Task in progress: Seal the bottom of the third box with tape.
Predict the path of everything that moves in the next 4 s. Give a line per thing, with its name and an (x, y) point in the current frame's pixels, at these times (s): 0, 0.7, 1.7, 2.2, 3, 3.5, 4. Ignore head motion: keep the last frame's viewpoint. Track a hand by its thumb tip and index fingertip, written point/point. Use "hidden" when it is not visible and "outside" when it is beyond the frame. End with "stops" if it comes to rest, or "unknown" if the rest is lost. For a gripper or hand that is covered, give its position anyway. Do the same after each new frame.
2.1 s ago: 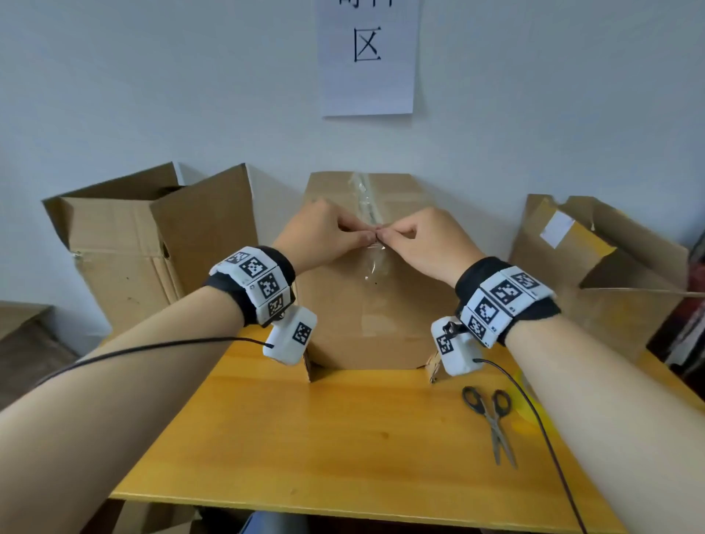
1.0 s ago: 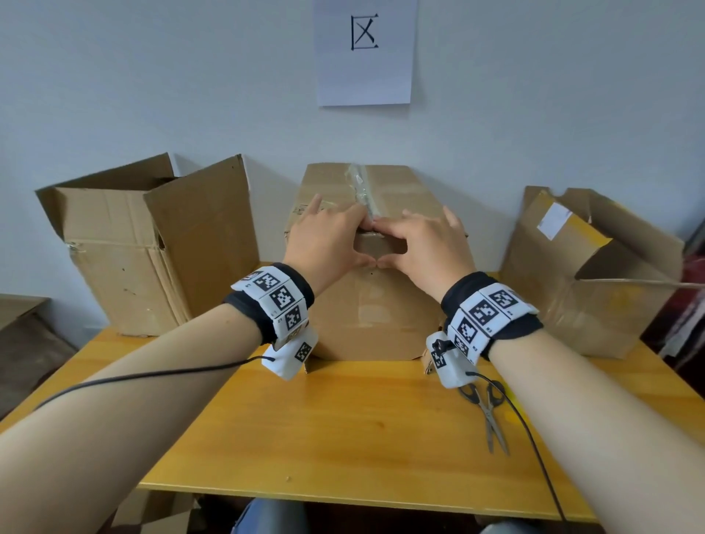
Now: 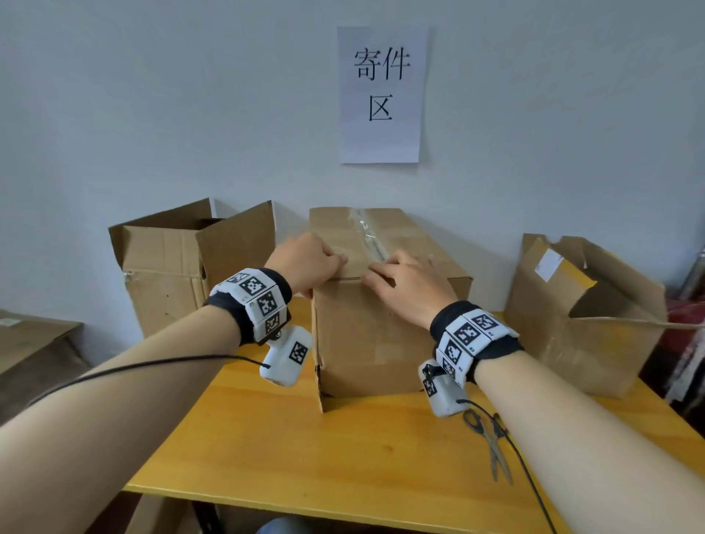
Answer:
large KANS cardboard box: (380, 303) (360, 316) (371, 305) stops
black-handled scissors: (491, 442) (491, 442) (491, 442) (494, 436) (455, 362) (405, 263) (402, 221)
left hand: (345, 252)/(335, 277) (364, 254)/(373, 247) (435, 266)/(436, 279) (455, 365)/(456, 378) (464, 359)/(449, 376) (400, 267)/(395, 295) (401, 218)/(393, 242)
right hand: (364, 271)/(367, 266) (401, 308)/(386, 265) (521, 332)/(518, 339) (481, 408)/(497, 420) (451, 336)/(453, 350) (431, 244)/(412, 236) (414, 222)/(407, 217)

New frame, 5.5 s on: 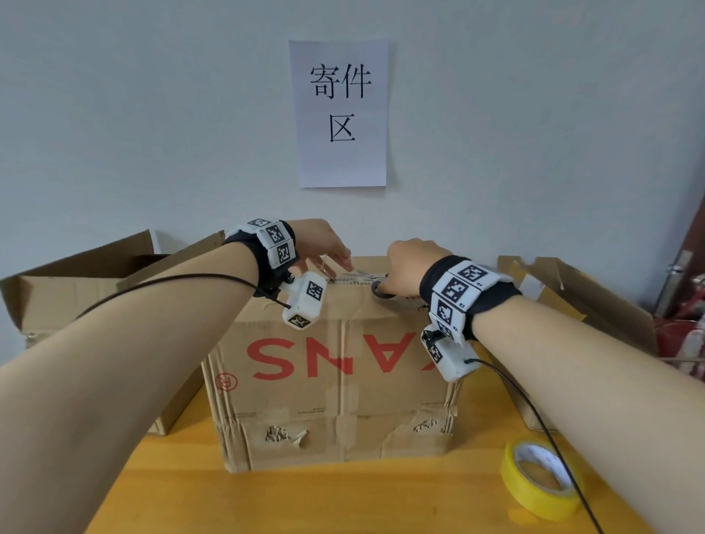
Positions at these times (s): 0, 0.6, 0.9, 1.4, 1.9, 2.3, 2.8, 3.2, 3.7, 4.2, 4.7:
black-handled scissors: (372, 282) (373, 283) (371, 283) (374, 282) (375, 281) (375, 281) (377, 278) (377, 277) (370, 274) (453, 265) (518, 411)
left hand: (348, 254)/(347, 269) (350, 264)/(351, 268) (352, 265)/(351, 269) (365, 257)/(350, 264) (357, 267)/(346, 255) (358, 270)/(350, 254) (360, 272)/(351, 255) (359, 272)/(351, 252) (370, 266)/(362, 249) (395, 259)/(387, 251) (538, 318)/(531, 328)
right hand: (379, 285)/(401, 279) (381, 284)/(400, 279) (378, 284)/(398, 279) (379, 284)/(400, 278) (376, 286)/(400, 273) (372, 284)/(398, 269) (376, 280)/(398, 263) (373, 281)/(397, 260) (369, 278)/(390, 258) (444, 275)/(475, 280) (516, 413)/(535, 423)

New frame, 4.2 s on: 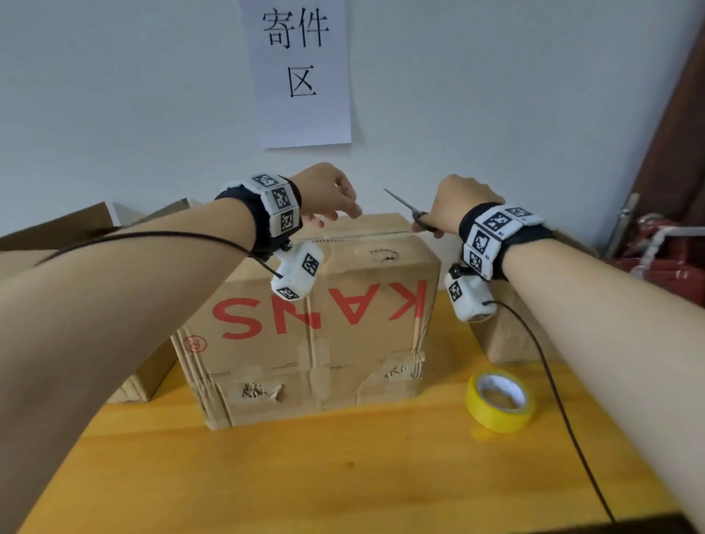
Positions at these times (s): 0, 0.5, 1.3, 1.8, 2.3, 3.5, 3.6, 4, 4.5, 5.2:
black-handled scissors: (414, 212) (473, 340) (436, 414) stops
thin strip of clear tape: hidden (497, 262) (459, 158) (410, 159) (433, 173) (451, 127) (445, 125) (435, 175) (447, 201) (385, 208)
left hand: (361, 212)/(353, 204) (492, 256)/(488, 267) (445, 140)/(450, 163) (306, 241)/(312, 231) (313, 254)/(313, 248) (318, 243)/(343, 243) (317, 245)/(341, 246) (327, 251)/(340, 247) (321, 251)/(337, 233) (345, 236)/(331, 246)
right hand: (409, 225)/(438, 229) (479, 349)/(496, 355) (396, 177)/(390, 183) (389, 166)/(382, 173) (408, 185)/(395, 202) (424, 145)/(404, 161) (421, 144)/(401, 162) (424, 191)/(406, 205) (449, 210)/(436, 228) (381, 230)/(372, 249)

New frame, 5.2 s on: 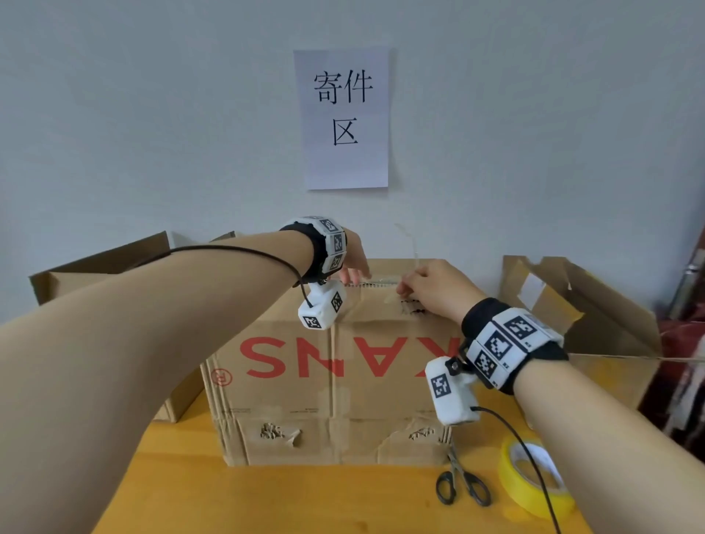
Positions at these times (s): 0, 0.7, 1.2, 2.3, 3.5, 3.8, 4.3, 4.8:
thin strip of clear tape: (411, 253) (369, 286) (357, 293) (351, 294) (346, 229) (371, 227) (395, 270) (360, 369)
left hand: (371, 278)/(357, 286) (350, 283)/(337, 288) (346, 266)/(367, 270) (340, 287)/(342, 284) (309, 247)/(322, 241) (352, 244)/(367, 234) (349, 262)/(357, 254) (357, 365)/(363, 374)
right hand: (406, 274)/(396, 293) (383, 314)/(375, 296) (386, 290)/(383, 283) (383, 292)/(376, 292) (370, 254)/(358, 243) (358, 244)/(359, 256) (405, 302)/(408, 318) (362, 373)/(367, 396)

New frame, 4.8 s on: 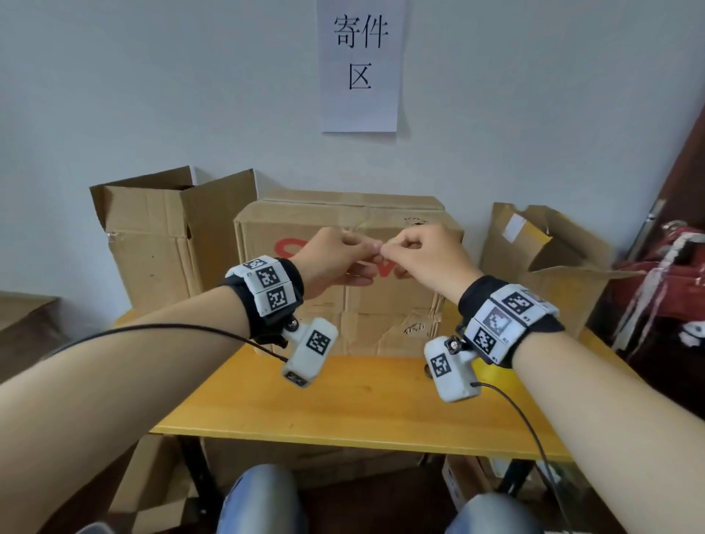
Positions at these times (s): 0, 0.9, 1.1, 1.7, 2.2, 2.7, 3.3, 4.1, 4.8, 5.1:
thin strip of clear tape: (380, 247) (358, 247) (378, 276) (378, 324) (360, 381) (353, 404) hidden hidden hidden hidden
left hand: (378, 245)/(381, 253) (352, 251)/(357, 254) (372, 274)/(376, 284) (376, 292)/(383, 307) (337, 342)/(343, 346) (336, 347)/(342, 352) (319, 346)/(323, 351) (275, 313)/(249, 308) (241, 257)/(228, 241) (262, 303)/(245, 309)
right hand: (382, 248)/(385, 265) (403, 291)/(400, 283) (394, 283)/(393, 272) (378, 299)/(377, 298) (374, 371)/(378, 365) (351, 400)/(352, 387) (356, 385)/(358, 388) (425, 305)/(444, 291) (444, 267)/(433, 257) (401, 313)/(421, 293)

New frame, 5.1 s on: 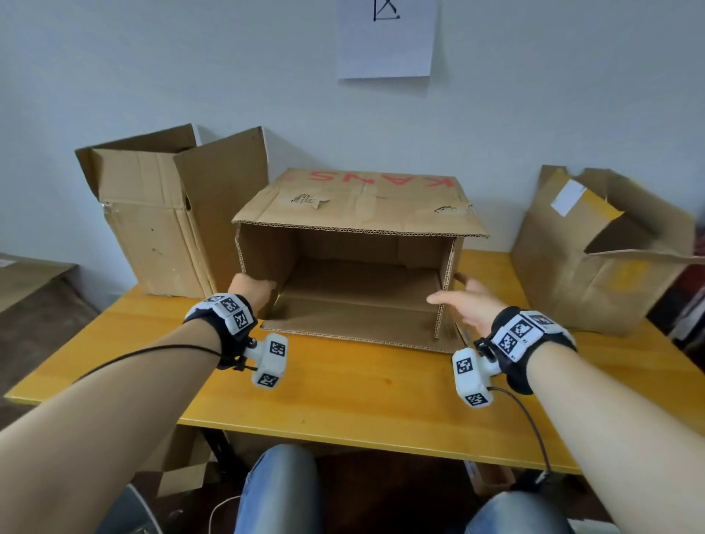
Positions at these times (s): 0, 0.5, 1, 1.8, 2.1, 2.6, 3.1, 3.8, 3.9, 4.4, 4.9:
large KANS cardboard box: (358, 259) (358, 221) (361, 217) stops
yellow tape roll: (545, 361) (545, 361) (545, 361) (542, 354) (518, 341) (476, 333) stops
small cardboard box with white label: (604, 250) (604, 250) (604, 250) (604, 250) (604, 250) (604, 250) (601, 245) (586, 245) (574, 245) (530, 226) (530, 226)
left hand: (271, 283)/(253, 288) (248, 219)/(249, 226) (265, 164)/(234, 159) (431, 306)/(427, 311) (460, 326)/(456, 331) (462, 297)/(458, 301) (500, 237)/(504, 238) (465, 235)/(474, 235) (466, 238)/(477, 237) (437, 214)/(447, 214) (252, 149)/(237, 126)
right hand: (428, 299)/(452, 274) (464, 229)/(466, 222) (486, 195)/(494, 172) (528, 339)/(546, 342) (512, 329)/(532, 327) (510, 300)/(507, 302) (590, 240)/(577, 223) (570, 242)/(559, 244) (558, 239)/(548, 244) (502, 222)/(476, 215) (399, 183)/(395, 173)

